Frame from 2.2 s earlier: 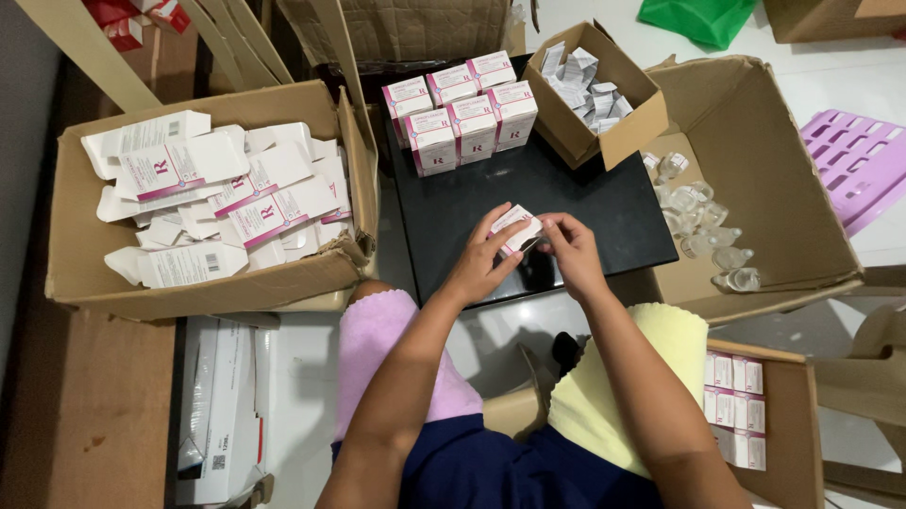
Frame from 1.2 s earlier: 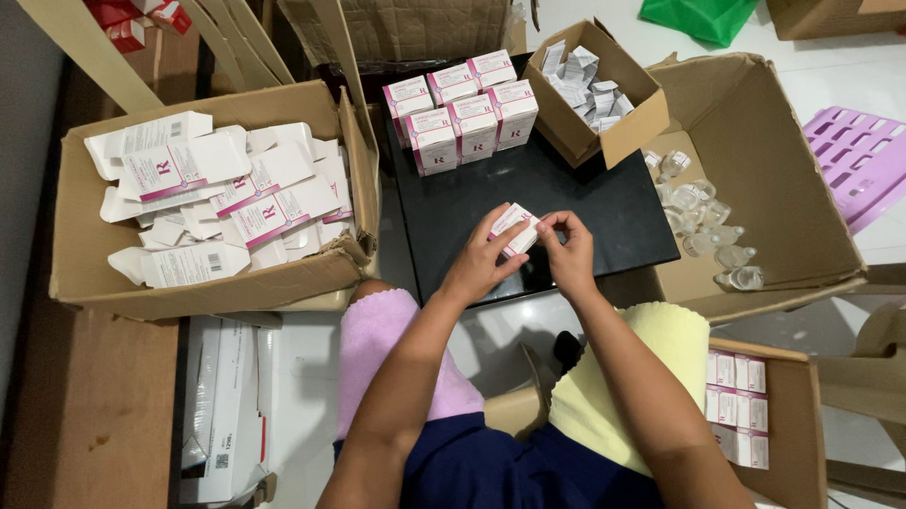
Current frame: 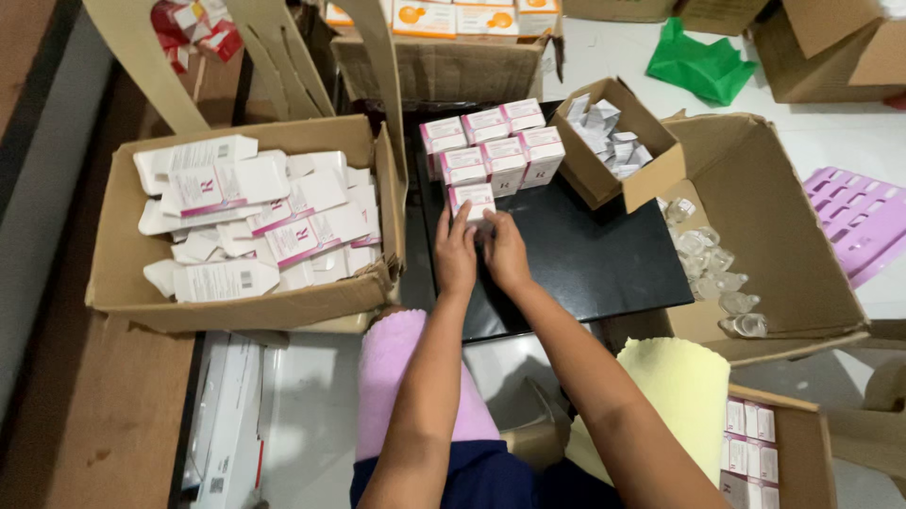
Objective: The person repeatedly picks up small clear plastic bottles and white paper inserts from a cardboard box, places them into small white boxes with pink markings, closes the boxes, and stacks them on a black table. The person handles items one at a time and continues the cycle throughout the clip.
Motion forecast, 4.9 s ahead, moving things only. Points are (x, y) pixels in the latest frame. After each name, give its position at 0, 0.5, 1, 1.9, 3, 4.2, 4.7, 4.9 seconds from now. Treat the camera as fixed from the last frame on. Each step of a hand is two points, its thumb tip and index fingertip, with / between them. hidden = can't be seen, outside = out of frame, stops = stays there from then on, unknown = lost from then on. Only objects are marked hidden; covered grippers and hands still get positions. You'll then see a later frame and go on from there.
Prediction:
white and pink carton: (471, 205) (478, 223) stops
white and pink carton: (316, 235) (316, 235) (301, 185) (543, 250) (545, 294) (559, 250) stops
left hand: (470, 230)/(468, 205) (403, 221)/(392, 197) (282, 185)/(285, 185) (554, 271)/(511, 212) (536, 279)/(525, 227) (746, 277)/(755, 258) (724, 285)/(732, 263) (726, 285)/(733, 266)
right hand: (487, 235)/(489, 214) (489, 260)/(496, 227) (527, 302)/(529, 279) (564, 270)/(573, 236) (572, 269)/(575, 247) (723, 315)/(726, 315) (702, 277)/(716, 255) (703, 287)/(704, 286)

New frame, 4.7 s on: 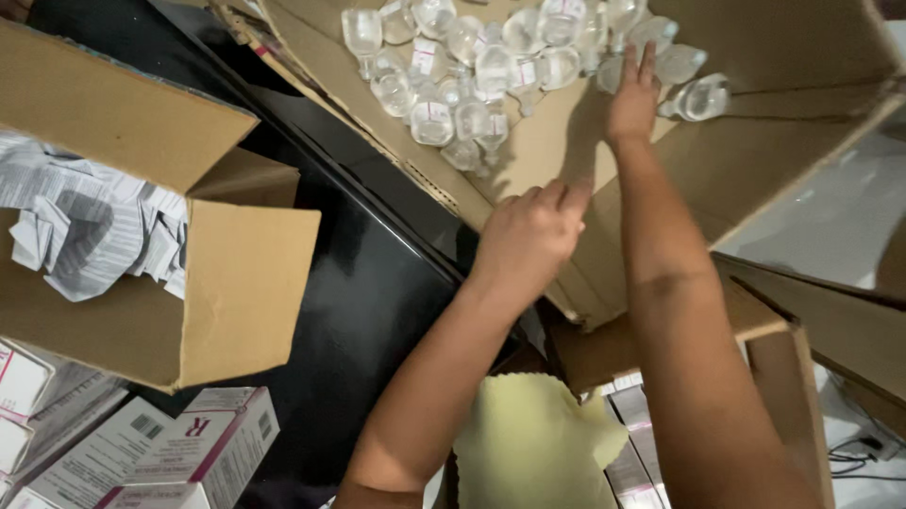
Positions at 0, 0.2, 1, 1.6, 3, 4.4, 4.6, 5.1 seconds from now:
small clear plastic bottle: (613, 73) (615, 103) (425, 322) (350, 309) (350, 309) (369, 326) (361, 327) (363, 321)
white paper insert: hidden hidden hidden hidden (453, 279) (376, 363) (368, 369) (355, 356)
left hand: (577, 227)/(581, 185) (582, 223)/(586, 185) (430, 358)/(393, 319) (350, 452)/(259, 415) (369, 389)/(289, 366) (377, 367)/(312, 336) (368, 369)/(306, 340) (327, 404)/(263, 401)
right hand: (617, 96)/(630, 50) (623, 109)/(626, 104) (382, 398)/(389, 366) (323, 99)/(316, 63) (486, 302)/(500, 300) (402, 356)/(376, 309) (383, 371)/(373, 311) (348, 352)/(370, 309)

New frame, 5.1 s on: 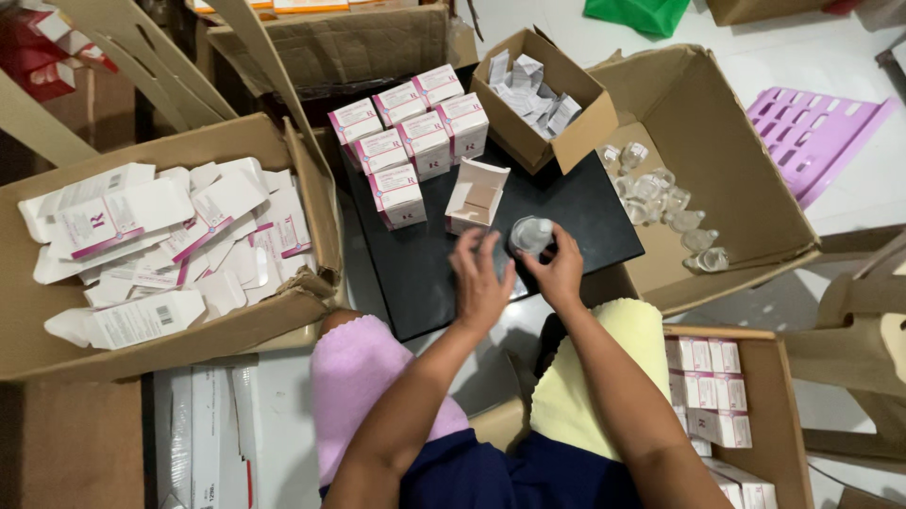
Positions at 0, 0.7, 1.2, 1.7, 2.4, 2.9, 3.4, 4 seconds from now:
white and pink carton: (476, 198) (498, 242) (493, 239) (503, 250) (506, 240) (506, 232) (505, 231) (497, 236)
small clear plastic bottle: (531, 236) (525, 211) (513, 254) (507, 247) (510, 240) hidden hidden hidden
white paper insert: (521, 254) (497, 203) (549, 228) (549, 217) hidden hidden hidden hidden
left hand: (510, 265)/(495, 233) (503, 266)/(484, 213) (494, 271)/(495, 214) (494, 271)/(489, 211) (511, 269)/(474, 207) (512, 254)/(493, 211) (519, 252)/(493, 212) (517, 251)/(472, 207)
right hand: (520, 249)/(548, 221) (504, 235)/(531, 188) (520, 276)/(503, 230) (519, 269)/(490, 229) (526, 239)/(509, 215) (525, 232)/(531, 217) (518, 225)/(522, 214) (505, 250)/(504, 239)

